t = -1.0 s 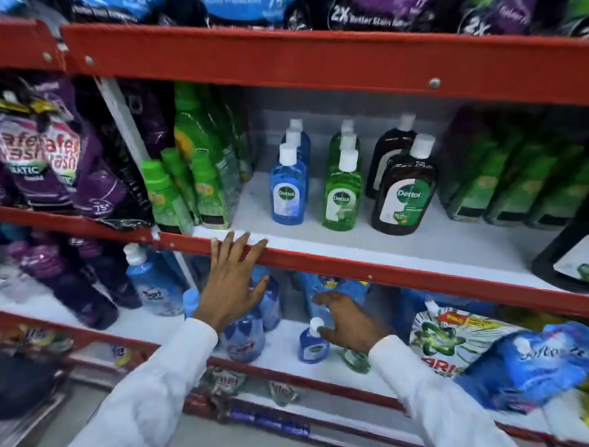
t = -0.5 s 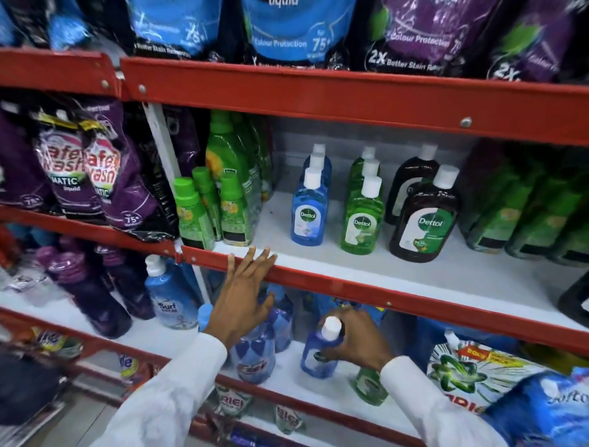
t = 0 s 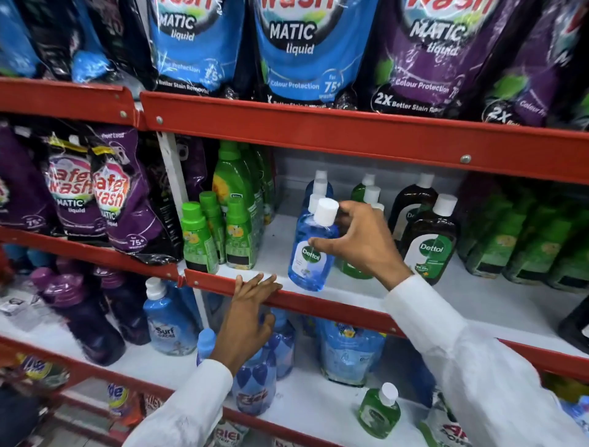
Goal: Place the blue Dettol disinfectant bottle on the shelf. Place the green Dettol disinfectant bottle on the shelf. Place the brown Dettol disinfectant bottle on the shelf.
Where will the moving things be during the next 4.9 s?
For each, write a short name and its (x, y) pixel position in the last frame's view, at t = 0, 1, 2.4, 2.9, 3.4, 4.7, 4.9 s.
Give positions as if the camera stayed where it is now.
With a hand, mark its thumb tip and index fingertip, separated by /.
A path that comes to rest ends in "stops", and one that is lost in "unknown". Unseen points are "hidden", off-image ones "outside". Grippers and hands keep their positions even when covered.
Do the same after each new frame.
blue Dettol bottle: (313, 252) (300, 253) stops
green Dettol bottle: (379, 412) (379, 412) (357, 265) stops
large brown Dettol bottle: (577, 326) (577, 326) (577, 326) (577, 326) outside (451, 275) (447, 274)
left hand: (269, 314)/(281, 283) (320, 331)/(326, 298) (331, 323)/(333, 298) (379, 342)/(380, 309) (398, 348)/(399, 313) (423, 306)/(409, 284) (418, 304)/(402, 281)
right hand: (309, 245)/(320, 220) (407, 342)/(402, 334) (352, 258)/(366, 227) (475, 291)/(499, 271) (566, 297)/outside (440, 314)/(448, 292) (439, 313)/(449, 291)

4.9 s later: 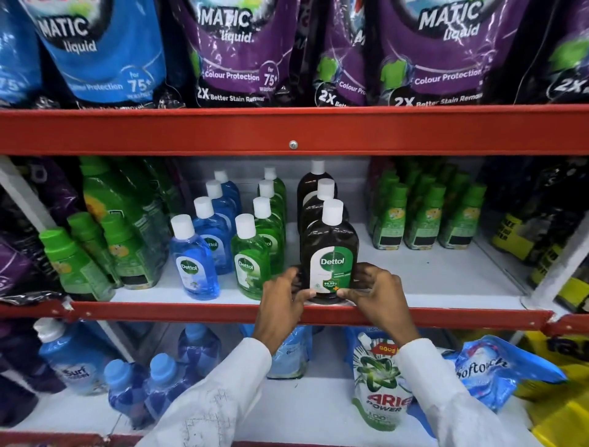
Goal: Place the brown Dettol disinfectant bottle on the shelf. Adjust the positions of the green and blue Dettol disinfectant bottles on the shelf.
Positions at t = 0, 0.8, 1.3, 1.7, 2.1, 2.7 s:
blue Dettol bottle: (194, 263) (194, 263) (194, 263) (194, 263) (191, 259) (218, 261)
green Dettol bottle: (250, 261) (250, 261) (265, 261) (264, 261) (258, 261) (258, 261)
left hand: (315, 290)/(301, 270) (236, 295)/(222, 267) (255, 285)/(250, 274) (254, 285)/(250, 273) (199, 288)/(202, 279) (195, 288)/(192, 272)
right hand: (338, 294)/(347, 271) (276, 293)/(279, 270) (277, 286)/(280, 271) (278, 285)/(280, 273) (268, 292)/(275, 277) (224, 283)/(228, 270)

